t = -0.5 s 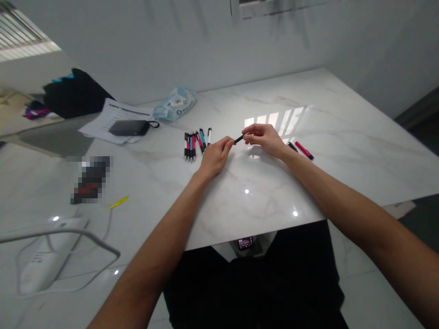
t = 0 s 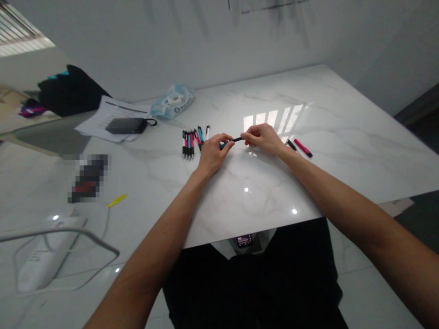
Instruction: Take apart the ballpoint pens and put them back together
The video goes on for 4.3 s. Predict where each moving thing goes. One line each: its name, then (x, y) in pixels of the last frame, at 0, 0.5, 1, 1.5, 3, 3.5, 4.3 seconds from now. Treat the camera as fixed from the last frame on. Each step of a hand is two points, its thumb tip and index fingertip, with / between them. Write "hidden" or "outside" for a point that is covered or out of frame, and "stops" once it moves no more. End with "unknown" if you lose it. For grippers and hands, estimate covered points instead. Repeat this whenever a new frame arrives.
blue pen barrel: (224, 143) (224, 143) (223, 144) (224, 144) (221, 142) (231, 133) hidden
left hand: (233, 142)/(234, 142) (233, 143)/(233, 142) (234, 143)/(234, 141) (235, 144)/(236, 142) (234, 139)/(229, 141) (206, 127)/(207, 130) (201, 125)/(203, 129)
right hand: (237, 134)/(244, 141) (240, 136)/(243, 141) (239, 137)/(243, 141) (238, 140)/(244, 143) (237, 140)/(239, 137) (248, 141)/(248, 140) (204, 146)/(212, 146)

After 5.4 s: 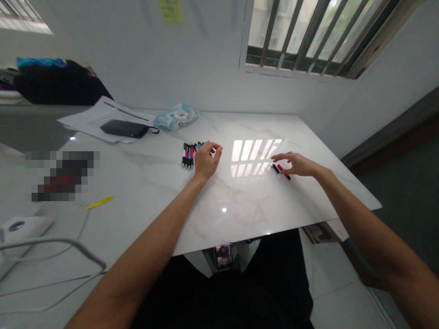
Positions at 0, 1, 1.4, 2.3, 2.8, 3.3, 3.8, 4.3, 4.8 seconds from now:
black pen grip section: (276, 168) (235, 165) (227, 160) (226, 159) (227, 159) stops
silver pen tip: hidden hidden (257, 154) (234, 159) stops
left hand: (220, 147)/(221, 152) (241, 162)/(236, 159) (235, 159)/(235, 158) (233, 160)/(232, 159) stops
right hand: (281, 171)/(270, 160) (271, 164)/(270, 160) (257, 156)/(257, 154) (233, 160)/(236, 155) (233, 160)/(236, 156) (231, 158)/(235, 157) (232, 158)/(238, 156) stops

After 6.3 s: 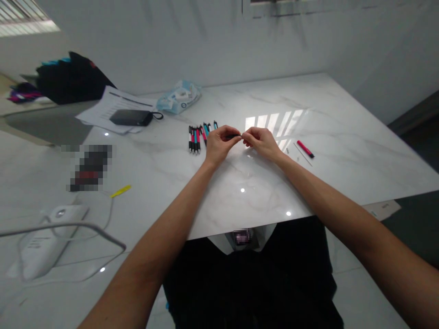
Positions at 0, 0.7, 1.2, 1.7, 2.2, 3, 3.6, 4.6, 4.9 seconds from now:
red pen barrel: (305, 149) (305, 149) (305, 149) (305, 149) (305, 149) (307, 141) (248, 152) (239, 144) (240, 146)
black pen grip section: (235, 136) (234, 136) (236, 137) (236, 135) (231, 123) (243, 134) (248, 137) (237, 129) (242, 130)
left hand: (244, 138)/(238, 135) (244, 137)/(238, 135) (247, 138)/(239, 135) (247, 139)/(238, 134) (235, 125)/(234, 125) (249, 140)/(245, 138) (254, 145)/(254, 140) (243, 132)/(243, 130) (247, 135)/(243, 131)
right hand: (240, 133)/(243, 141) (239, 134)/(243, 137) (240, 131)/(244, 140) (239, 134)/(246, 141) (236, 138)/(239, 130) (304, 140)/(302, 136) (254, 149)/(257, 148) (297, 160)/(296, 157) (285, 144)/(283, 143)

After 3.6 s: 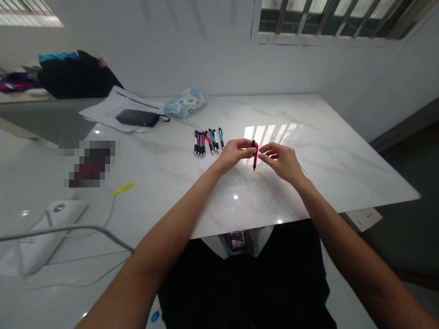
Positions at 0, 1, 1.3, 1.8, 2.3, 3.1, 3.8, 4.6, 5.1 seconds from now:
red pen barrel: (255, 156) (246, 149) (247, 151) (245, 155) (246, 156) (246, 155) (248, 154) (252, 153) (249, 151)
black pen grip section: (253, 143) (242, 136) (247, 137) (250, 143) (252, 145) (251, 141) (247, 142) (250, 143) (245, 139)
thin ink refill: (301, 161) (301, 161) (301, 161) (301, 161) (301, 161) (298, 161) (274, 117) (259, 135) (254, 129)
left hand: (259, 151)/(258, 147) (248, 139)/(247, 138) (251, 142)/(247, 139) (255, 148)/(251, 144) (255, 150)/(252, 146) (254, 147)/(251, 143) (253, 147)/(248, 143) (254, 148)/(250, 145) (250, 143)/(247, 138)
right hand: (258, 155)/(260, 154) (294, 167)/(293, 165) (285, 152)/(283, 152) (257, 144)/(253, 142) (255, 145)/(261, 141) (302, 164)/(304, 161) (268, 129)/(268, 128) (257, 148)/(259, 142) (282, 165)/(286, 162)

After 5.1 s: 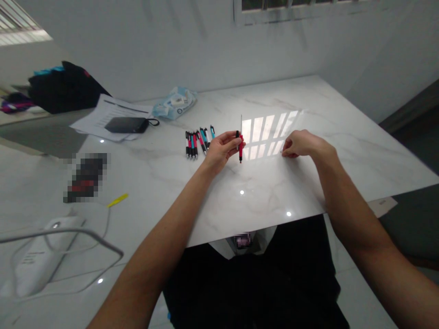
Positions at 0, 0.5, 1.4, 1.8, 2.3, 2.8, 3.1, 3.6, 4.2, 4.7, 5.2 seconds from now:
red pen barrel: (241, 150) (243, 157) (240, 160) (240, 160) (240, 160) (243, 163) (239, 160) (239, 161) (239, 161) (239, 160) (234, 151)
black pen grip section: (237, 135) (241, 144) (240, 146) (241, 146) (241, 147) (244, 150) (257, 129) (254, 127) (253, 130) (252, 131) (246, 138)
thin ink refill: (241, 125) (246, 135) (249, 134) (252, 132) (251, 136) (258, 139) (253, 133) (251, 134) (252, 135) (252, 135) hidden
small metal pen spring: (283, 154) (264, 146) (257, 133) (253, 127) (250, 134) hidden hidden hidden hidden hidden hidden
left hand: (243, 139)/(239, 135) (246, 147)/(244, 141) (246, 150)/(245, 145) (245, 150)/(243, 145) (246, 150)/(242, 141) (249, 155)/(245, 141) (244, 151)/(243, 140) (244, 150)/(243, 147) (245, 151)/(244, 148) (245, 151)/(244, 148) (244, 149)/(241, 143)
right hand: (282, 159)/(286, 155) (263, 148)/(266, 146) (254, 126)/(256, 125) (251, 129)/(251, 128) (248, 139)/(245, 134) (245, 146)/(242, 147) (256, 121)/(252, 123) (257, 125)/(256, 121) (256, 123)/(252, 123) (255, 124)/(251, 123) (250, 135)/(247, 134)

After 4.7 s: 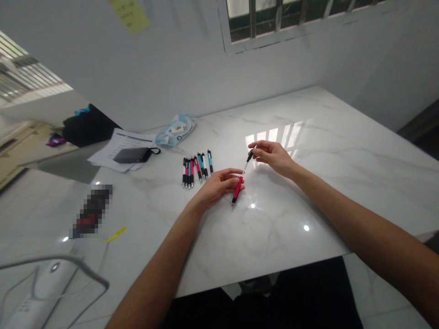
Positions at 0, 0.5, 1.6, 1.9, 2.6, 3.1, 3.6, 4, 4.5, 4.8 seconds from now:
red pen barrel: (237, 189) (231, 180) (231, 174) (233, 175) (233, 175) (232, 176) (231, 175) (223, 181) (241, 161) (240, 160)
black pen grip section: (250, 156) (242, 166) (243, 169) (244, 170) (244, 172) (244, 172) (242, 170) (236, 178) (253, 165) (251, 166)
left hand: (242, 180)/(243, 174) (241, 177)/(239, 169) (237, 174)/(239, 167) (238, 174)/(241, 168) (240, 175)/(243, 168) (240, 175)/(243, 167) (238, 175)/(240, 167) (222, 163)/(227, 162) (214, 160)/(217, 158) (204, 158)/(205, 155)
right hand: (251, 150)/(248, 148) (245, 165)/(244, 160) (246, 169)/(247, 168) (245, 171)/(249, 169) (245, 172)/(251, 170) (244, 170)/(252, 171) (242, 169)/(248, 169) (236, 181)/(242, 175) (255, 166)/(259, 167) (251, 166)/(254, 168)

